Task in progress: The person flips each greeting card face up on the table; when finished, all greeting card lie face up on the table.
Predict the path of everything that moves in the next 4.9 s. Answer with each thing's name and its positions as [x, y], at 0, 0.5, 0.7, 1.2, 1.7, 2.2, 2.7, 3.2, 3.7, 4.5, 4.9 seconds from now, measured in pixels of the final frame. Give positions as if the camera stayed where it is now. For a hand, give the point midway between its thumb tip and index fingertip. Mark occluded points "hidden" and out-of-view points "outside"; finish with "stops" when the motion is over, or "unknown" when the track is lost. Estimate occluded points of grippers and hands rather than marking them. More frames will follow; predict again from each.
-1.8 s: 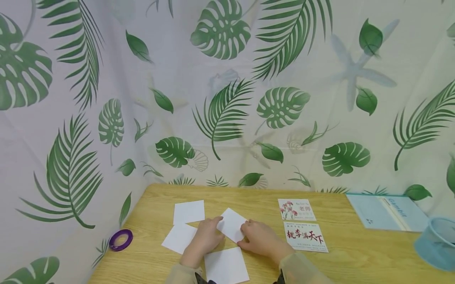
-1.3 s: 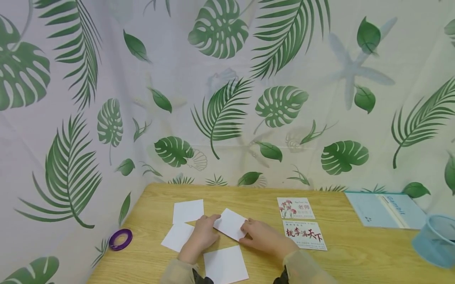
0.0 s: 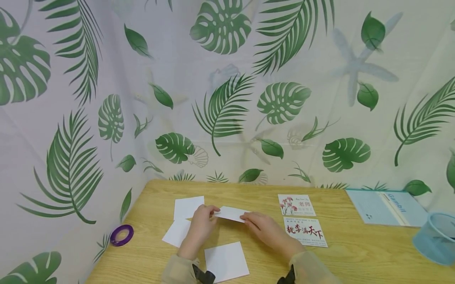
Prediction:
sunflower greeting card: [232, 214] [231, 212] [231, 212] [232, 211] [233, 212] [236, 211] [241, 209] [249, 207] [253, 209] [259, 206] [261, 205]
left hand: [226, 209] [225, 204] [226, 202] [224, 198] [224, 198] [226, 199] [230, 196] [237, 197] [243, 199] [251, 200] [252, 198]
right hand: [248, 214] [250, 210] [252, 207] [254, 204] [255, 207] [258, 205] [263, 203] [267, 202] [271, 204] [276, 203] [277, 201]

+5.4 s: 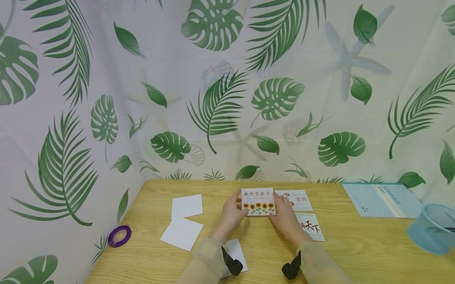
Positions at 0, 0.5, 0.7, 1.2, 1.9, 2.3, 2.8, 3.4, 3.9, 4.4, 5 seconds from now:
left hand: [250, 195] [251, 195] [251, 195] [252, 196] [253, 196] [252, 196] [243, 197] [234, 205] [224, 221] [227, 231] [228, 240]
right hand: [275, 198] [276, 200] [276, 200] [277, 201] [276, 200] [276, 201] [277, 201] [268, 210] [264, 219] [256, 230] [242, 246]

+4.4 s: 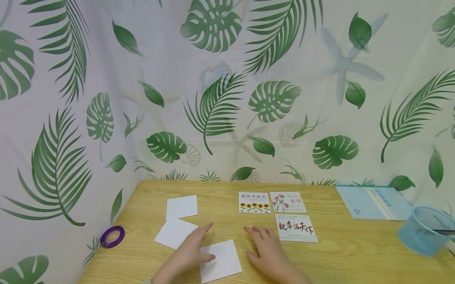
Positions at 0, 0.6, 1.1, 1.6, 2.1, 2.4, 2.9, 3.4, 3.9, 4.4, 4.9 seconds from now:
greeting card with red calligraphy: [220, 261] [220, 261] [218, 261] [220, 261] [219, 258] [220, 259] [220, 258] [219, 253] [219, 250] [221, 245] [226, 244]
left hand: [222, 232] [223, 241] [223, 247] [225, 255] [223, 252] [224, 251] [224, 255] [225, 251] [224, 248] [224, 246] [226, 241]
right hand: [251, 231] [237, 246] [235, 255] [237, 256] [238, 255] [238, 253] [239, 253] [240, 247] [240, 244] [243, 240] [247, 235]

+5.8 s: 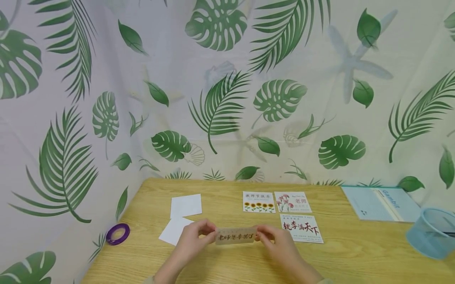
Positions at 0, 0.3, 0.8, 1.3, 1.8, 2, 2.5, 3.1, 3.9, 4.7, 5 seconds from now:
greeting card with red calligraphy: [235, 236] [239, 234] [243, 230] [245, 225] [248, 222] [249, 221] [254, 221] [259, 223] [260, 226] stops
left hand: [226, 225] [229, 221] [232, 214] [235, 209] [236, 207] [238, 206] [242, 208] [246, 211] [248, 213] stops
right hand: [259, 224] [263, 223] [267, 216] [270, 215] [271, 214] [272, 214] [275, 214] [278, 216] [277, 220] stops

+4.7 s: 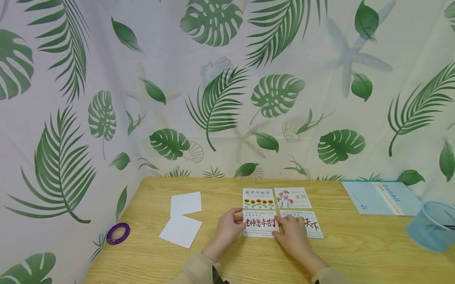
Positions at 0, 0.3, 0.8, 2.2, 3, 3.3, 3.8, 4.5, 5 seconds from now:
left hand: [248, 211] [248, 211] [238, 209] [191, 210] [187, 205] [185, 202] [185, 201] [185, 198] [185, 196]
right hand: [277, 218] [276, 219] [273, 215] [233, 208] [217, 206] [213, 204] [209, 204] stops

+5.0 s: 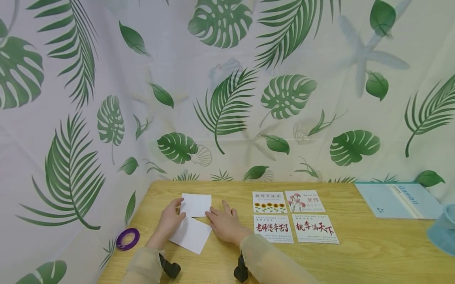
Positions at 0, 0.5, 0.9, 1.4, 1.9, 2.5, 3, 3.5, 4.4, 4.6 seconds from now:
right hand: [216, 211] [217, 213] [217, 214] [217, 214] [217, 214] [218, 212] [220, 211] [221, 205] [226, 193] [226, 193]

